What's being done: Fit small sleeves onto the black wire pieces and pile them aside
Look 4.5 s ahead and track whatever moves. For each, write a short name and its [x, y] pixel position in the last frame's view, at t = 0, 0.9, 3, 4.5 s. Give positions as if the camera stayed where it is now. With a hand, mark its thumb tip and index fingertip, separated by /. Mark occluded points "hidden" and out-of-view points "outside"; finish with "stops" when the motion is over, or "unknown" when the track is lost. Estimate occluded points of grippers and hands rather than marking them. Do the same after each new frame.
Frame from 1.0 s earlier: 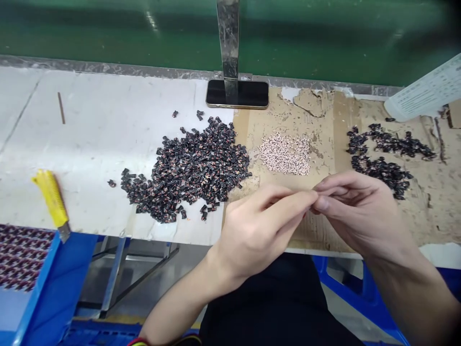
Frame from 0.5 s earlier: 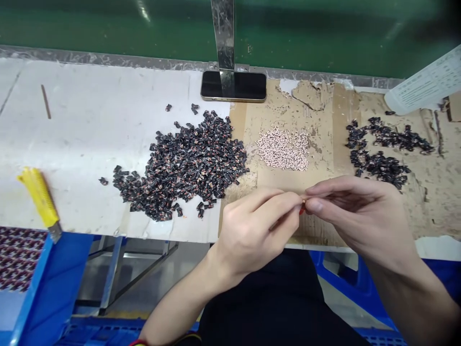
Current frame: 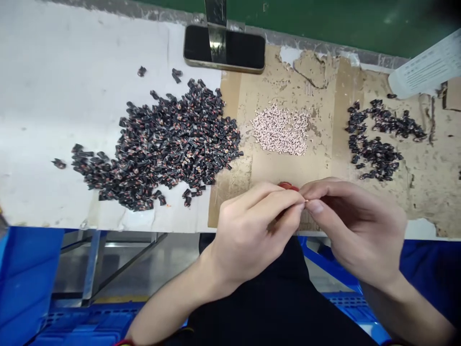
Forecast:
black wire piece: [298, 193] [285, 196] hidden hidden
left hand: [297, 201]/[305, 206] [281, 202]/[285, 201] [209, 136]/[214, 133] [313, 167]/[328, 167]
right hand: [305, 203]/[306, 202] [313, 205]/[311, 204] [288, 139]/[288, 126] [315, 173]/[323, 155]

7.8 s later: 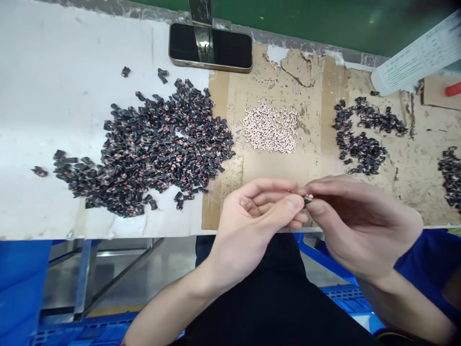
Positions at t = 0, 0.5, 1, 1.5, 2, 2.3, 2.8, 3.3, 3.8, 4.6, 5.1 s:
black wire piece: [307, 200] [315, 181] hidden hidden hidden hidden hidden hidden hidden hidden hidden
black wire piece: hidden hidden hidden [175, 142] [221, 148] [249, 152] [295, 158] [293, 154] [276, 163] [251, 176] [268, 187]
small pale sleeve: hidden hidden hidden hidden [296, 131] [306, 159] [298, 158] [297, 153] [296, 167] [292, 198] [305, 198]
left hand: [304, 195]/[300, 190] [263, 177]/[255, 155] [185, 146]/[190, 148] [174, 140]/[175, 130] [248, 147]/[252, 141] [292, 168]/[310, 155] [293, 162]/[300, 161] [290, 160]/[296, 158] [288, 171]/[297, 171] [254, 182]/[259, 173] [269, 191]/[272, 184]
right hand: [300, 203]/[312, 188] [322, 184]/[335, 171] [324, 144]/[322, 136] [265, 134]/[257, 140] [292, 137]/[293, 128] [300, 164]/[306, 149] [293, 170]/[306, 143] [291, 161]/[303, 144] [294, 171]/[298, 166] [298, 202]/[289, 195] [305, 201]/[302, 200]

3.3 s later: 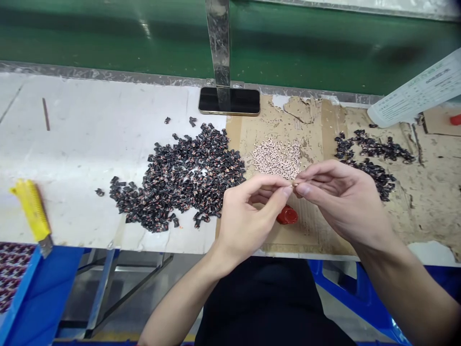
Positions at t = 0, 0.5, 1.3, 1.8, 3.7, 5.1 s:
black wire piece: [292, 185] [279, 192] [258, 202] [273, 212] hidden hidden
small pale sleeve: [296, 185] [295, 197] [298, 223] [308, 223] hidden hidden
left hand: [290, 190]/[294, 189] [289, 199]/[296, 200] [261, 207]/[265, 200] [274, 216]/[276, 210] [215, 182]/[218, 176] [266, 194]/[276, 182]
right hand: [292, 190]/[300, 177] [294, 199]/[295, 196] [304, 227]/[294, 220] [309, 226]/[305, 225] [322, 168]/[321, 162] [305, 185]/[310, 177]

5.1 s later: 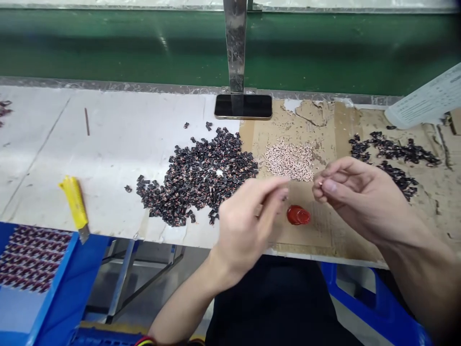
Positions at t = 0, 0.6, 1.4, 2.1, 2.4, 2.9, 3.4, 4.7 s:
black wire piece: hidden hidden hidden [301, 218] [318, 225] [318, 226] [320, 228] hidden
small pale sleeve: [321, 181] [316, 202] [311, 224] [330, 225] [337, 226] [327, 226] [323, 227] hidden
left hand: [280, 193]/[290, 181] [303, 209]/[316, 205] [268, 206]/[273, 202] [298, 218]/[301, 219] [318, 223]/[314, 220] [317, 222]/[316, 221] [319, 221]/[318, 221] [217, 176]/[220, 175]
right hand: [318, 185]/[323, 178] [316, 207]/[317, 198] [321, 230]/[312, 225] [330, 227]/[327, 228] [336, 228]/[334, 225] [327, 230]/[327, 227] [323, 238]/[328, 228] [356, 172]/[351, 168]

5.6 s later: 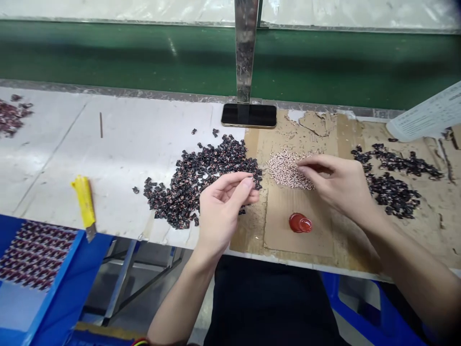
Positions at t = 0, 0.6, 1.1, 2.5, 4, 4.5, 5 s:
black wire piece: [254, 180] hidden hidden [277, 207] [313, 234] [324, 226] hidden
small pale sleeve: hidden [317, 199] [318, 219] [315, 231] [317, 233] [326, 224] hidden
left hand: [253, 181]/[249, 177] [310, 207]/[326, 204] [322, 226]/[319, 226] [278, 211]/[282, 204] [319, 231]/[315, 231] [328, 232]/[311, 211] [232, 187]/[237, 182]
right hand: [302, 169]/[295, 169] [313, 207]/[318, 196] [315, 219]/[319, 218] [321, 235]/[314, 230] [318, 240]/[318, 227] unknown

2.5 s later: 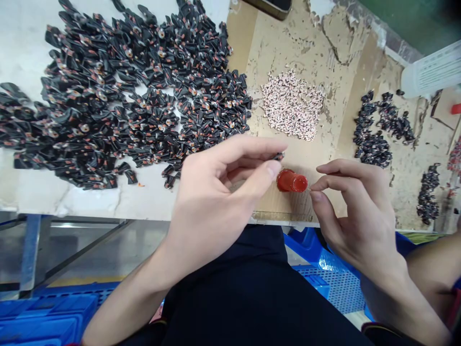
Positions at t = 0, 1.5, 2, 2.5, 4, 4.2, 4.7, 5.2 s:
black wire piece: [279, 157] [332, 199] [349, 187] hidden hidden hidden hidden hidden
small pale sleeve: [309, 190] [337, 197] [352, 184] hidden hidden hidden hidden hidden
small pale sleeve: hidden hidden hidden hidden [363, 157] [348, 156] [343, 174] [326, 195]
left hand: [279, 163]/[289, 152] [350, 196]/[334, 195] [371, 198]/[322, 165] [197, 118]/[207, 112] [350, 166]/[372, 162] [341, 165]/[355, 165] [336, 175]/[331, 191] [309, 182]/[311, 176]
right hand: [313, 194]/[312, 190] [325, 204]/[354, 190] unknown

